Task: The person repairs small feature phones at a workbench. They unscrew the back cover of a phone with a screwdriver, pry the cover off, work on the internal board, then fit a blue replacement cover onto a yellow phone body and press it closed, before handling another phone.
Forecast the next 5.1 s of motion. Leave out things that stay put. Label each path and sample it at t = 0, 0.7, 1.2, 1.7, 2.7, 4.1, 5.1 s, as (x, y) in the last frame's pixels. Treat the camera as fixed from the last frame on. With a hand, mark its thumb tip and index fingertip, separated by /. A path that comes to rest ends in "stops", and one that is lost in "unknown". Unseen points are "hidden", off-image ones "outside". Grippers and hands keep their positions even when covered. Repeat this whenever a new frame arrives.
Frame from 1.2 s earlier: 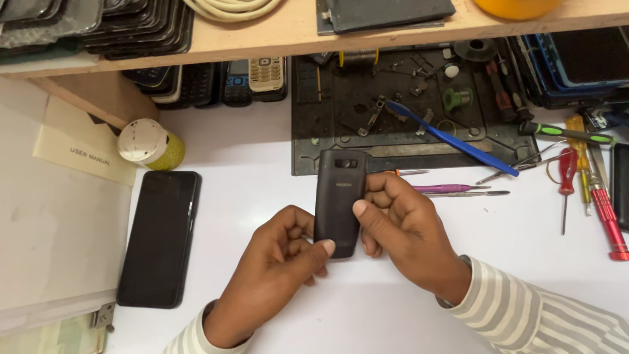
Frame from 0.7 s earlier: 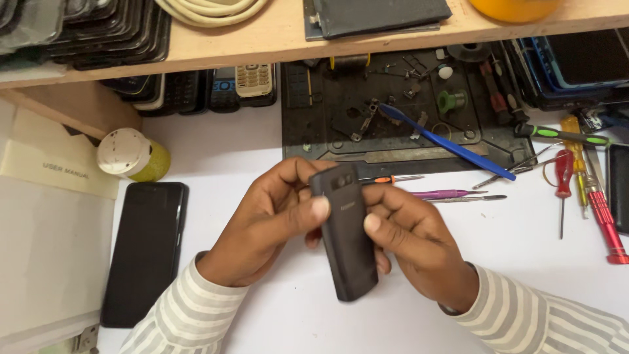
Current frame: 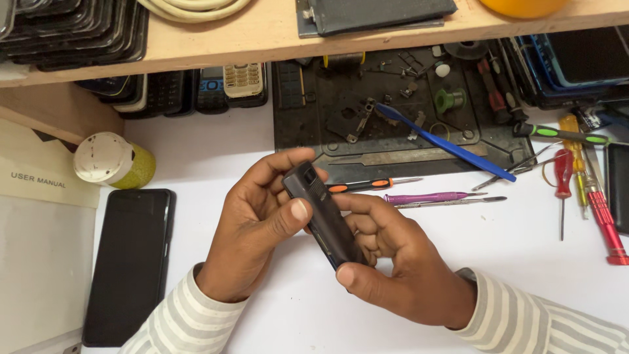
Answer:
black Nokia feature phone: (325, 218) (325, 220) (322, 214) (319, 204) (320, 199) (347, 248) (371, 257)
left hand: (306, 206)/(309, 155) (313, 204)/(313, 152) (295, 186)/(301, 154) (284, 171)/(307, 153) (291, 173)/(312, 150) (340, 272)/(326, 247) (370, 269)/(385, 201)
right hand: (344, 274)/(331, 201) (350, 266)/(342, 197) (349, 274)/(335, 201) (363, 247)/(343, 196) (374, 235)/(347, 194) (375, 254)/(371, 219) (381, 223)/(376, 209)

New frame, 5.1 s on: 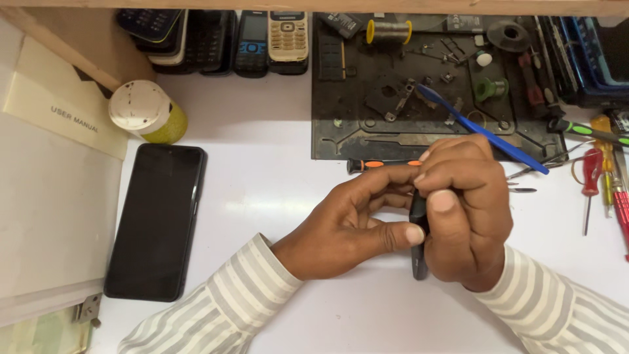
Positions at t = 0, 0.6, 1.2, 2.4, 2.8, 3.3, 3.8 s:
black Nokia feature phone: (419, 226) (413, 219) (409, 225) (414, 198) (413, 201) (414, 202) (390, 182)
left hand: (417, 237)/(430, 176) (410, 236)/(430, 170) (392, 236)/(423, 177) (413, 217)/(420, 151) (416, 222)/(421, 153) (413, 225)/(415, 152) (390, 217)/(387, 135)
right hand: (439, 191)/(433, 177) (443, 193)/(439, 185) (435, 207)/(432, 206) (439, 163)/(434, 162) (448, 170)/(446, 164) (443, 168)/(439, 163) (465, 159)/(461, 141)

